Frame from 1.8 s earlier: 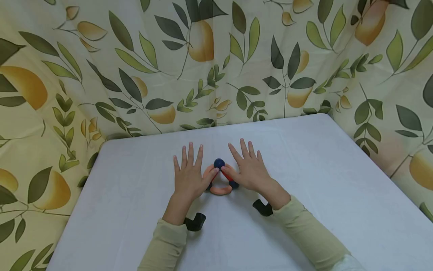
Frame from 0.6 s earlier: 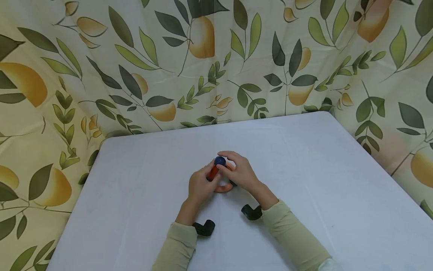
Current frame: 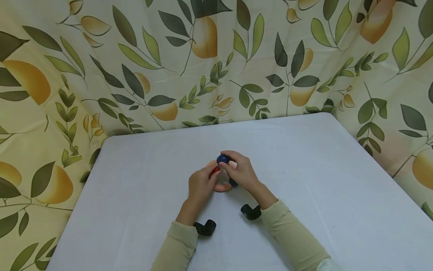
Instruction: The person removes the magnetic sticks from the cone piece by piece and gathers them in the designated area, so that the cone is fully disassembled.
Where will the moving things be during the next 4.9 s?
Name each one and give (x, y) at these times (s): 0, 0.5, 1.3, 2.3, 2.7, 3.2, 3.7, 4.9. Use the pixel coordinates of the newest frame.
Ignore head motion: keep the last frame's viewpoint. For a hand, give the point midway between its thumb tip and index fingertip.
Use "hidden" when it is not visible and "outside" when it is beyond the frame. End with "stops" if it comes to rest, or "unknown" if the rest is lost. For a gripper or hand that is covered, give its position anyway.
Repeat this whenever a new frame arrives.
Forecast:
dark blue magnetic ball: (223, 160) (223, 162) (224, 166) (224, 162) (225, 156) (225, 153) (225, 154) (244, 146)
dark blue magnetic ball: (233, 182) (232, 185) (229, 191) (231, 188) stops
left hand: (227, 167) (222, 165) (220, 167) (236, 173) (238, 174) (237, 170) (231, 156) (235, 156)
right hand: (227, 160) (228, 161) (230, 163) (231, 162) (234, 156) (235, 152) (234, 153) (253, 145)

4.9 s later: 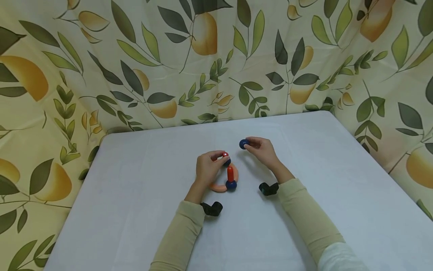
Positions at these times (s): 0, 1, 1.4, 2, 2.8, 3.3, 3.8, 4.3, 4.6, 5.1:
short red magnetic stick: (230, 174) (230, 174) (230, 174) (230, 174) (231, 173) (237, 166) (248, 167) stops
left hand: (235, 154) (234, 155) (232, 174) (240, 182) (240, 182) (240, 182) (240, 182) (240, 182) (240, 182) (228, 177)
right hand: (252, 143) (253, 146) (257, 143) (240, 171) (238, 171) (244, 164) (255, 164) (255, 165) (255, 165) (258, 160)

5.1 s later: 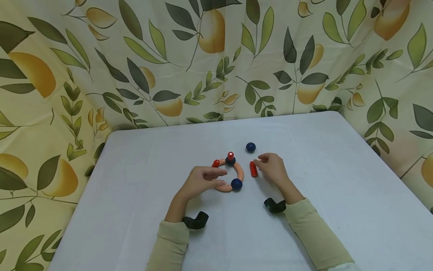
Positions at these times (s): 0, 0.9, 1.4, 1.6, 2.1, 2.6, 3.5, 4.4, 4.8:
short red magnetic stick: (216, 164) (216, 164) (214, 166) (215, 166) (217, 166) (221, 168) (250, 166) (261, 170) (259, 168)
left hand: (234, 177) (218, 168) (219, 172) stops
right hand: (264, 160) (230, 169) (223, 164) (223, 164) (225, 162) (229, 165) (258, 162) (268, 166) (265, 164)

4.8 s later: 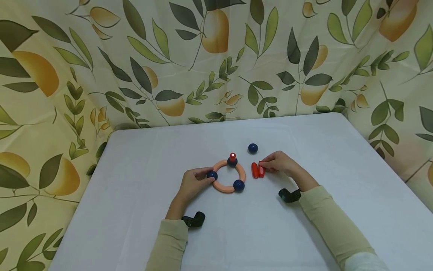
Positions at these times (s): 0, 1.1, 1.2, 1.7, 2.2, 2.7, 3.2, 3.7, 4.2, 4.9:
short red magnetic stick: (233, 157) (233, 157) (233, 157) (233, 157) (228, 159) (228, 157) (230, 156) (241, 155) (264, 158) (270, 170)
left hand: (221, 173) (233, 159) (237, 158) (241, 162) stops
right hand: (268, 165) (267, 156) (263, 157) (251, 155) (237, 157) (235, 156) (238, 151) (249, 151) (273, 153) (276, 164)

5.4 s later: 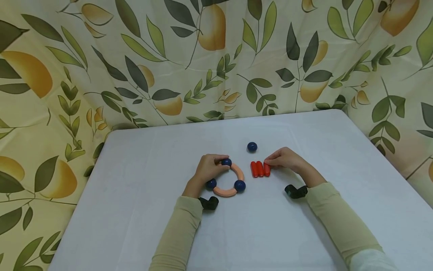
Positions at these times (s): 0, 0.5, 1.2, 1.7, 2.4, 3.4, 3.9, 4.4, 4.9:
curved peach magnetic stick: (225, 193) (225, 193) (225, 193) (231, 193) (231, 193) (234, 198) (227, 197) (230, 199) (251, 179)
left hand: (237, 161) (237, 161) (238, 169) (240, 188) (238, 194) (242, 197) (226, 183) stops
right hand: (273, 162) (270, 163) (273, 158) (257, 175) (245, 186) (246, 180) (239, 196) (243, 200) (261, 182)

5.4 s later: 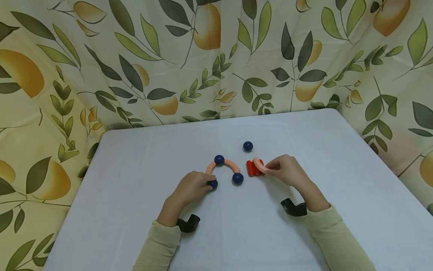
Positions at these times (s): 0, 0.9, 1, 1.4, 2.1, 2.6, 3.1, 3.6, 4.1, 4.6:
curved peach magnetic stick: (261, 167) (270, 167) stops
dark blue magnetic ball: (212, 184) (213, 184) (213, 184) (213, 184) (217, 188) (218, 189) (217, 190) (223, 187) (239, 171) (259, 150)
dark blue magnetic ball: (237, 178) (237, 178) (237, 178) (237, 178) (240, 176) (238, 173) (238, 173) (229, 165) (225, 164) (225, 163)
dark blue magnetic ball: (219, 160) (219, 160) (219, 160) (219, 160) (217, 162) (215, 164) (213, 164) (204, 169) (199, 168) (199, 169)
curved peach magnetic stick: (232, 166) (232, 166) (232, 166) (232, 166) (231, 165) (229, 165) (229, 165) (215, 163) (212, 161) (212, 162)
curved peach magnetic stick: (210, 167) (210, 167) (210, 167) (210, 167) (210, 170) (210, 170) (209, 171) (213, 188) stops
right hand: (272, 170) (280, 172) (280, 172) (278, 173) (257, 177) (231, 191) (227, 191) (227, 188) (245, 171) (264, 150)

